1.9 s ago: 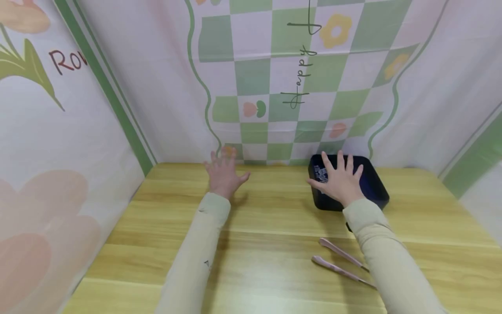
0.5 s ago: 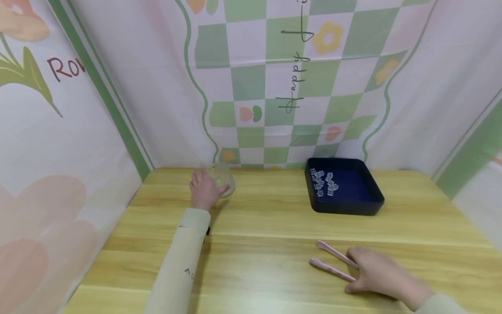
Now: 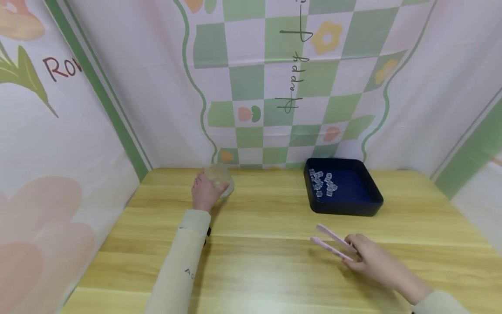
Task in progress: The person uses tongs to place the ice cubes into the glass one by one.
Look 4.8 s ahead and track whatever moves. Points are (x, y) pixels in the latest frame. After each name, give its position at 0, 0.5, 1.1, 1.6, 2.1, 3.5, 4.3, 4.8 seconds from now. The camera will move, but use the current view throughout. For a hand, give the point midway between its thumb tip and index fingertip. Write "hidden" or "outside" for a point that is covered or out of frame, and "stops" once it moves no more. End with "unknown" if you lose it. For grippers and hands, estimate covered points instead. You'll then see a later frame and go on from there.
pink tongs: (353, 256) (364, 203) (369, 195) (368, 194) (364, 193) (362, 193) (366, 186) (364, 182)
small clear ice cube: hidden hidden hidden hidden (330, 192) (329, 192) (332, 181) (330, 176)
right hand: (352, 254) (369, 204) (373, 195) (372, 195) (368, 195) (366, 194) (370, 187) (368, 183)

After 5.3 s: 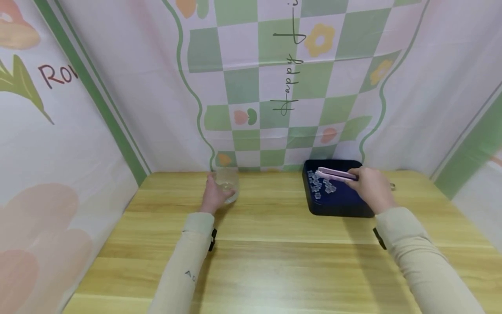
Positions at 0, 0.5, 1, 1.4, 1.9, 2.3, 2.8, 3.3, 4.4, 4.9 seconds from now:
pink tongs: (354, 178) (335, 174) (310, 176) (298, 180) (296, 184) (297, 184) (298, 184) (330, 173) (348, 194) (348, 191)
clear drinking glass: (226, 187) (238, 188) (249, 189) (255, 191) (261, 193) (263, 193) stops
small clear ice cube: (318, 172) (300, 169) (276, 173) (265, 179) (264, 182) (265, 183) hidden hidden hidden hidden
left hand: (235, 182) (248, 184) (259, 186) (265, 188) (271, 189) unknown
right hand: (357, 177) (338, 174) (313, 177) (301, 181) (299, 183) (301, 185) (302, 183) (334, 174) (353, 196) (352, 193)

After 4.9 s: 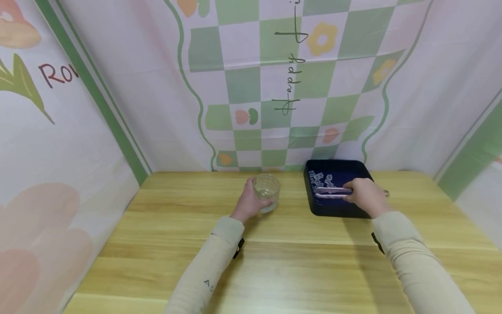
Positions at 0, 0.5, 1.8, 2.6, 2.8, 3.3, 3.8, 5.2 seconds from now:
pink tongs: (350, 192) (354, 193) (347, 192) (355, 190) (358, 187) (336, 179) (305, 185) (301, 187)
small clear ice cube: (318, 193) (321, 192) (317, 188) (323, 184) (325, 180) (302, 171) (273, 182) (270, 185)
right hand: (354, 194) (358, 195) (351, 195) (360, 190) (362, 187) (340, 178) (310, 186) (305, 188)

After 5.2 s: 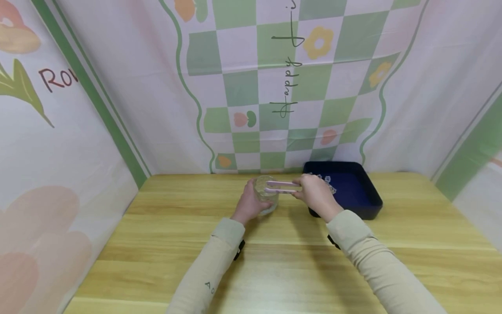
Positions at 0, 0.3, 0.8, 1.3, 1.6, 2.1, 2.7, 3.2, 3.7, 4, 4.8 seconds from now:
pink tongs: (299, 188) (301, 187) (319, 175) (347, 179) (354, 187) (356, 195) (356, 195) (356, 197) (356, 197) (357, 196) (361, 191)
right hand: (303, 189) (305, 188) (323, 176) (351, 177) (358, 189) (362, 197) (362, 198) (362, 199) (363, 199) (363, 199) (367, 192)

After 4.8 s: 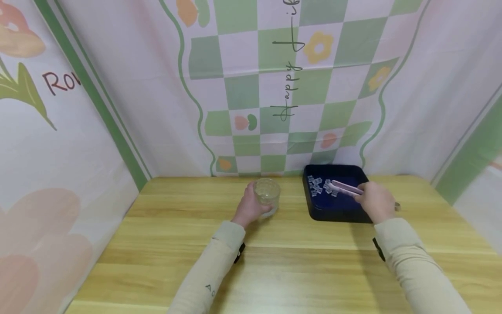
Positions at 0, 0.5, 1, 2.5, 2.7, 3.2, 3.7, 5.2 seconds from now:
pink tongs: (362, 194) (350, 180) (316, 182) (304, 192) (304, 192) (307, 189) (330, 182) (362, 199)
small clear ice cube: (331, 184) (316, 169) (282, 175) (273, 189) (273, 189) hidden hidden hidden
right hand: (367, 195) (353, 182) (322, 182) (308, 194) (309, 194) (312, 190) (334, 182) (370, 200)

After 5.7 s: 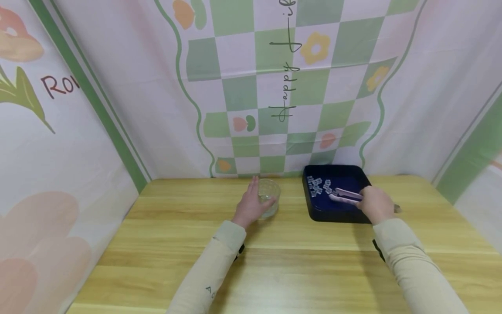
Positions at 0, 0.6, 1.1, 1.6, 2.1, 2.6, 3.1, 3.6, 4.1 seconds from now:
pink tongs: (362, 200) (360, 201) (360, 200) (363, 198) (361, 192) (335, 182) (310, 188) (304, 191) (304, 191)
small clear ice cube: (333, 194) (331, 194) (330, 193) (332, 190) (328, 184) (301, 173) (276, 184) (272, 188) hidden
right hand: (370, 202) (368, 202) (367, 202) (370, 199) (366, 193) (339, 182) (315, 189) (309, 192) (309, 192)

